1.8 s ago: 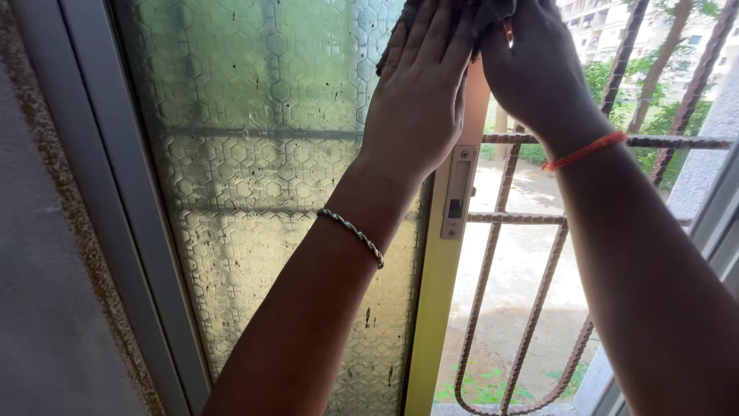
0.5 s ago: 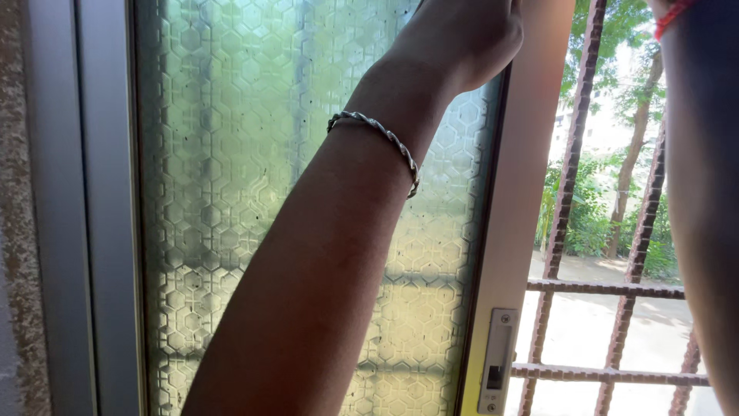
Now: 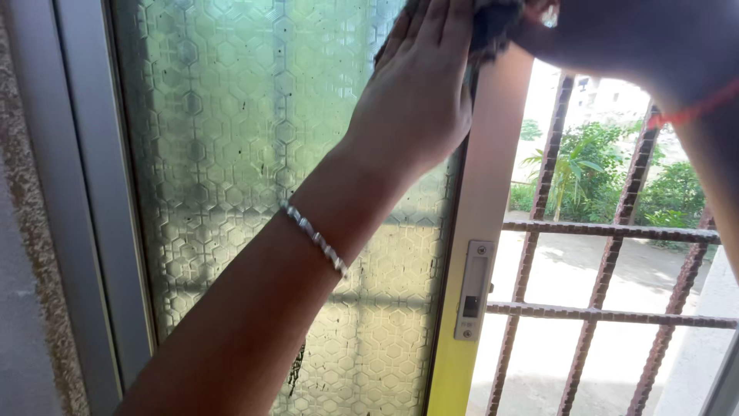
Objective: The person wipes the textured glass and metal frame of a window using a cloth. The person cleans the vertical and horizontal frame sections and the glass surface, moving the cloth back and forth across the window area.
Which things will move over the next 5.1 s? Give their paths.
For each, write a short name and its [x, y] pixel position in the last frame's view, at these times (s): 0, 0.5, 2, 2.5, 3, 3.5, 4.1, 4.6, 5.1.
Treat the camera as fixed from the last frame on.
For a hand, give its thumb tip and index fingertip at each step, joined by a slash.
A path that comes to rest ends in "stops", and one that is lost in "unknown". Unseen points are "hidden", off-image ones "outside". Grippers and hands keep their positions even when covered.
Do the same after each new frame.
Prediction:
gray-brown cleaning cloth: [487, 23] [464, 140] [460, 208] [436, 286] [462, 283] [460, 300] [463, 330] [458, 326] [455, 311]
left hand: [460, 67]/outside [453, 192]/[463, 130] [451, 268]/[462, 192] [477, 408]/[454, 331] [448, 395]/[450, 340] [472, 413]/[456, 350] outside/[463, 382] outside/[454, 380] outside/[446, 375]

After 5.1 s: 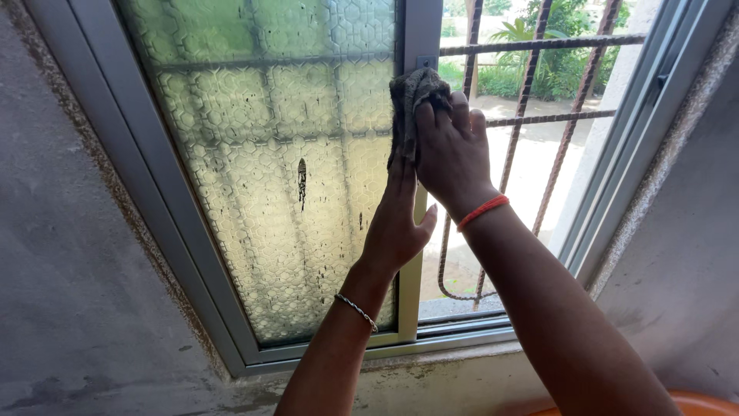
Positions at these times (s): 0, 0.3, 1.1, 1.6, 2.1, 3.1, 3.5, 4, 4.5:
gray-brown cleaning cloth: [413, 102] [414, 91] [423, 119] [426, 149] [410, 178] [407, 201] [398, 204] [398, 226] [392, 289]
left hand: [436, 207]/[410, 143] [419, 189]/[396, 132] [423, 187]/[430, 139] [423, 213]/[424, 167] [433, 234]/[422, 192] [438, 257]/[416, 218] [419, 261]/[404, 226] [421, 290]/[405, 252] [418, 337]/[400, 295]
right hand: [419, 132]/[425, 105] [406, 132]/[422, 101] [429, 147]/[434, 130] [439, 174]/[431, 161] [420, 191]/[405, 170] [417, 216]/[408, 204] [410, 225]/[404, 209] [410, 246]/[401, 229] [407, 310]/[396, 290]

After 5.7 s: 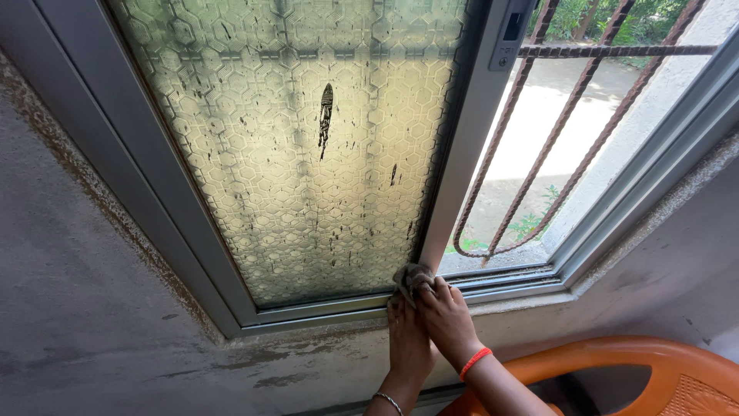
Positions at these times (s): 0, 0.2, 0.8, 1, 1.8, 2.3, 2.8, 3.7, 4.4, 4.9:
gray-brown cleaning cloth: [412, 281] [408, 290] [386, 304] [395, 300] [349, 306] [269, 315] [241, 296] [257, 326] [322, 327] [309, 326]
left hand: [426, 331]/[418, 289] [415, 339]/[410, 301] [383, 337]/[377, 303] [390, 335]/[383, 300] [344, 337]/[333, 311] [280, 349]/[263, 317] [290, 324]/[249, 298] [309, 338]/[273, 312] [315, 358]/[306, 324] [301, 357]/[294, 323]
right hand: [424, 308]/[417, 286] [421, 316]/[412, 295] [401, 329]/[394, 312] [397, 327]/[396, 310] [356, 326]/[355, 313] [281, 341]/[277, 325] [257, 325]/[256, 309] [281, 340]/[268, 321] [343, 352]/[338, 336] [325, 348]/[327, 337]

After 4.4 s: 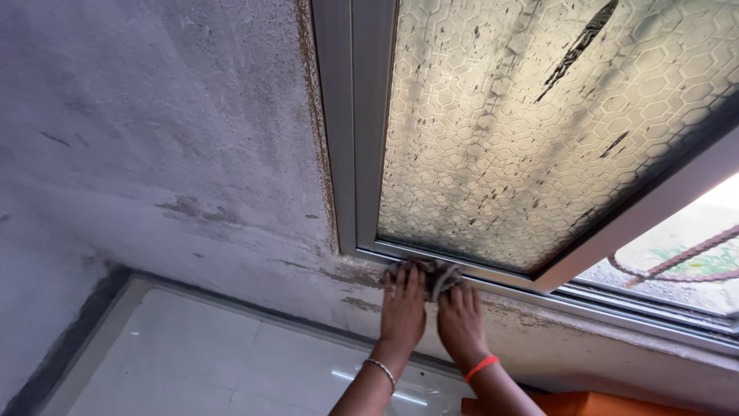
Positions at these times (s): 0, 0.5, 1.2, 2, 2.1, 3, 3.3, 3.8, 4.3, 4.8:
gray-brown cleaning cloth: [432, 277] [420, 271] [382, 258] [535, 300] [535, 300] [487, 292] [538, 303] [478, 292] [443, 282] [440, 283]
left hand: [417, 302]/[418, 269] [405, 296]/[408, 263] [374, 286]/[373, 254] [507, 322]/[514, 291] [510, 322]/[516, 291] [475, 316]/[473, 281] [510, 327]/[519, 293] [459, 317]/[461, 284] [434, 307]/[427, 278] [412, 315]/[417, 279]
right hand: [445, 309]/[445, 292] [431, 298]/[435, 289] [391, 282]/[391, 275] [533, 327]/[536, 311] [533, 325]/[537, 308] [494, 329]/[495, 304] [540, 334]/[546, 309] [480, 320]/[488, 306] [438, 306]/[451, 297] [430, 307]/[446, 297]

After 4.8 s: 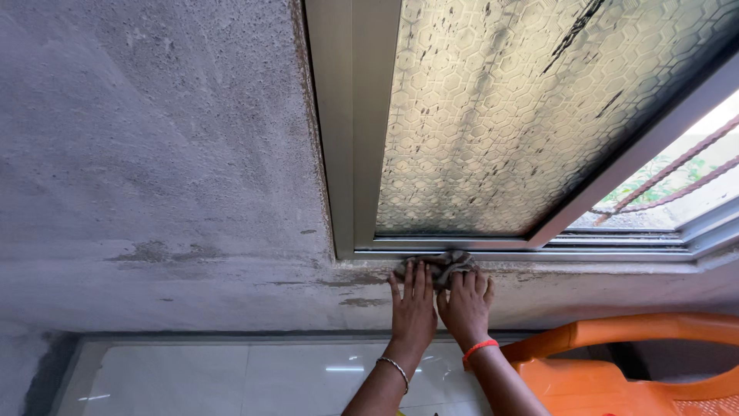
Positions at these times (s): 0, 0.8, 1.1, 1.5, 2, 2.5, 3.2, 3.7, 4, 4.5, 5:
gray-brown cleaning cloth: [445, 267] [346, 247] [344, 238] [346, 197] [346, 145] [345, 116] outside outside [373, 20] [374, 6] [351, 26]
left hand: [426, 305]/[422, 268] [387, 286]/[333, 263] [392, 277]/[346, 241] [392, 237]/[353, 206] [392, 208]/[356, 168] [401, 190]/[365, 141] [415, 124]/[385, 47] outside [423, 149]/[395, 73] [420, 145]/[391, 75] [391, 146]/[369, 87]
right hand: [441, 292]/[453, 278] [360, 276]/[352, 259] [361, 259]/[352, 245] [364, 219]/[359, 205] [366, 168]/[368, 159] [373, 138]/[369, 124] [393, 37]/[396, 7] outside [406, 57]/[400, 40] [402, 60]/[390, 39] [386, 88]/[374, 55]

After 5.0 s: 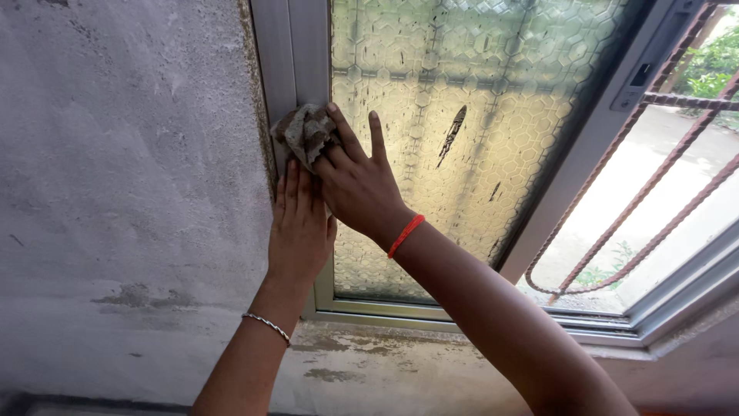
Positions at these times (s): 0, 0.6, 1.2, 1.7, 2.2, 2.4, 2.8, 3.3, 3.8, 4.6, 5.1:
gray-brown cleaning cloth: [304, 134] [296, 38] [294, 96] [293, 102] [286, 92] [286, 45] [298, 94] [311, 181] [314, 236] [307, 309] [322, 300]
left hand: [334, 213]/[317, 171] [335, 163]/[307, 103] [331, 194]/[303, 137] [325, 187]/[302, 135] [340, 174]/[297, 119] [337, 150]/[291, 89] [348, 190]/[302, 136] [345, 244]/[317, 211] [332, 291]/[313, 260] [342, 340]/[313, 314] [342, 338]/[321, 307]
right hand: [324, 172]/[317, 151] [303, 89]/[321, 87] [319, 123]/[308, 99] [307, 133]/[305, 115] [304, 122]/[295, 100] [299, 68]/[313, 62] [310, 127]/[314, 117] [313, 208]/[309, 199] [320, 262]/[316, 251] [319, 332]/[308, 314] [342, 321]/[334, 305]

